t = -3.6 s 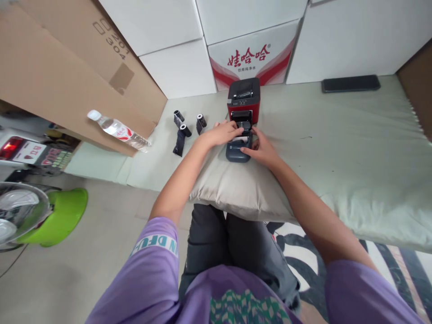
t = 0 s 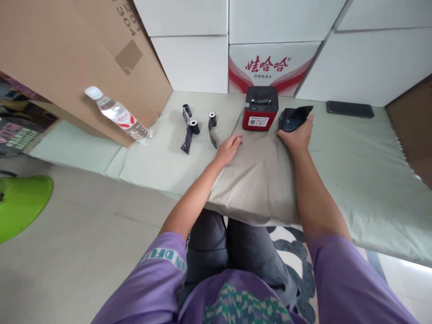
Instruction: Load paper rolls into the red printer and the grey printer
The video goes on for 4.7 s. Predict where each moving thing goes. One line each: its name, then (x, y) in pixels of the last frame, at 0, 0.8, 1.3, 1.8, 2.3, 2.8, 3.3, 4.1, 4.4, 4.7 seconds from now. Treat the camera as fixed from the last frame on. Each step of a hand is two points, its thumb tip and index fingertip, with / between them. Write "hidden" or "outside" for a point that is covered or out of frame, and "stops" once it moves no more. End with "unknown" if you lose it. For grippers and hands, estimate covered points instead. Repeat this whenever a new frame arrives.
red printer with black lid: (261, 108) (261, 110) (260, 132) (258, 137) (256, 142) stops
black paper roll: hidden hidden hidden hidden (256, 130) (256, 130) (257, 134) (257, 131) (235, 108) (189, 106)
right hand: (278, 133)/(310, 115) (253, 124)/(266, 105) (260, 152)/(276, 135) (279, 142)/(291, 131) (282, 142)/(281, 136) (282, 136)/(278, 137) (280, 136)/(277, 137) (278, 135)/(273, 138) stops

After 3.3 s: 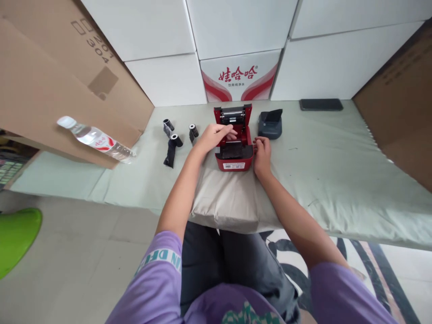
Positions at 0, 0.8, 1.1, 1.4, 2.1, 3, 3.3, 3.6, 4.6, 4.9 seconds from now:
black paper roll: (234, 140) (231, 138) (197, 121) (160, 124) (180, 125) (186, 125) stops
black paper roll: (175, 140) (175, 140) (175, 140) (175, 140) (175, 140) (175, 140) (176, 140) (170, 117) (233, 144) (237, 144)
left hand: (235, 126)/(238, 136) (242, 139)/(241, 136) (207, 126)/(199, 119) (167, 119)/(158, 121) (185, 128)/(181, 125) (188, 124)/(180, 120) (181, 138)/(176, 135) (169, 117)/(166, 120) (234, 140)/(229, 141) (236, 123)/(233, 128)

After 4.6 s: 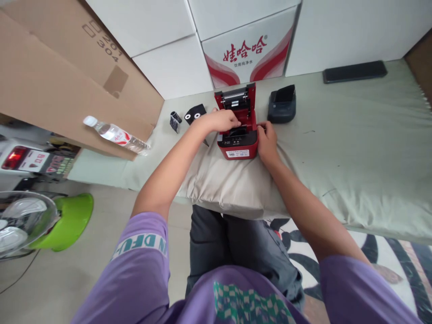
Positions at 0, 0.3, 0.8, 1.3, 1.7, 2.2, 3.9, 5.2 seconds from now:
red printer with black lid: (238, 136) (238, 136) (239, 135) (239, 135) (238, 133) (238, 133) (244, 112) (245, 97)
left hand: (239, 127)/(233, 128) (236, 108)/(234, 114) (232, 134)/(234, 136) (235, 134)/(236, 137) (227, 130)/(228, 125) (223, 128)/(226, 116) (228, 130)/(228, 138) (232, 138)/(233, 141)
right hand: (257, 124)/(256, 128) (257, 121)/(258, 121) (257, 119)/(256, 113) (263, 94)/(250, 96) (250, 116)/(252, 108) (250, 123)/(251, 104) (235, 123)/(259, 112) (268, 116)/(297, 95)

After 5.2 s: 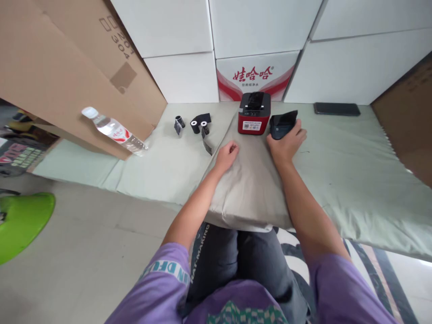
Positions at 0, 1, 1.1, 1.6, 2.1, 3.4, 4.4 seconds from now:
grey portable printer: (282, 127) (247, 156) stops
left hand: (237, 148)/(238, 151) (234, 146)/(239, 143) (234, 146)/(239, 143) (233, 150)/(240, 141) (234, 148)/(239, 141) (238, 151)/(242, 135) (238, 137)/(243, 132)
right hand: (271, 133)/(296, 119) (239, 164)/(273, 138) (260, 151)/(281, 130) (257, 144)/(253, 139) (257, 144)/(254, 137) (269, 140)/(264, 138) (252, 149)/(260, 137)

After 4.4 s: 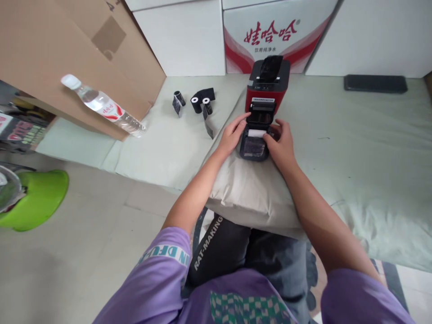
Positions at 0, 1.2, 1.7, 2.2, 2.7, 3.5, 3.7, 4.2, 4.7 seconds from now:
black paper roll: (196, 104) (196, 104) (196, 104) (196, 104) (196, 104) (191, 78) (221, 90) (256, 111) (259, 124)
white paper roll with dark tail: (257, 133) (260, 132) (216, 93) (180, 107) (182, 112) stops
left hand: (246, 118)/(252, 113) (251, 134)/(256, 131) (219, 101)/(218, 91) (184, 109)/(184, 102) (194, 117)/(184, 105) (192, 73)/(194, 76) (227, 93)/(223, 86) (258, 113)/(255, 104) (259, 130)/(256, 123)
right hand: (261, 133)/(271, 119) (279, 127)/(276, 125) (281, 130)/(277, 125) (281, 131)/(277, 126) (280, 132)/(277, 126) (278, 133)/(276, 125) (279, 132)/(277, 125) (278, 129)/(276, 124) (287, 116)/(275, 116)

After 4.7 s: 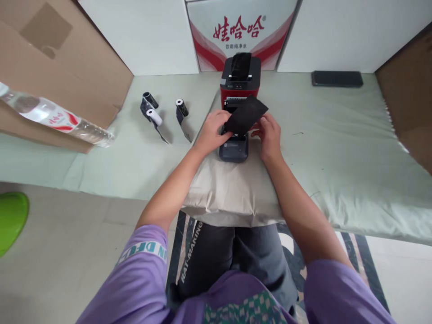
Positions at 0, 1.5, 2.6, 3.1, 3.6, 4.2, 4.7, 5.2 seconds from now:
grey portable printer: (234, 147) (234, 147) (234, 144) (233, 145) (232, 142) (246, 125) (277, 95) (277, 103)
left hand: (236, 130)/(233, 123) (241, 132)/(235, 131) (215, 105)/(216, 116) (234, 133)/(237, 122) (223, 118)/(231, 115) (206, 107)/(219, 99) (208, 106)/(223, 104) (212, 112)/(213, 121)
right hand: (261, 114)/(250, 115) (253, 122)/(252, 121) (246, 120)/(240, 122) (239, 128)/(239, 121) (232, 144)/(247, 121) (234, 137)/(275, 111) (264, 110)/(303, 88) (244, 106)/(250, 94)

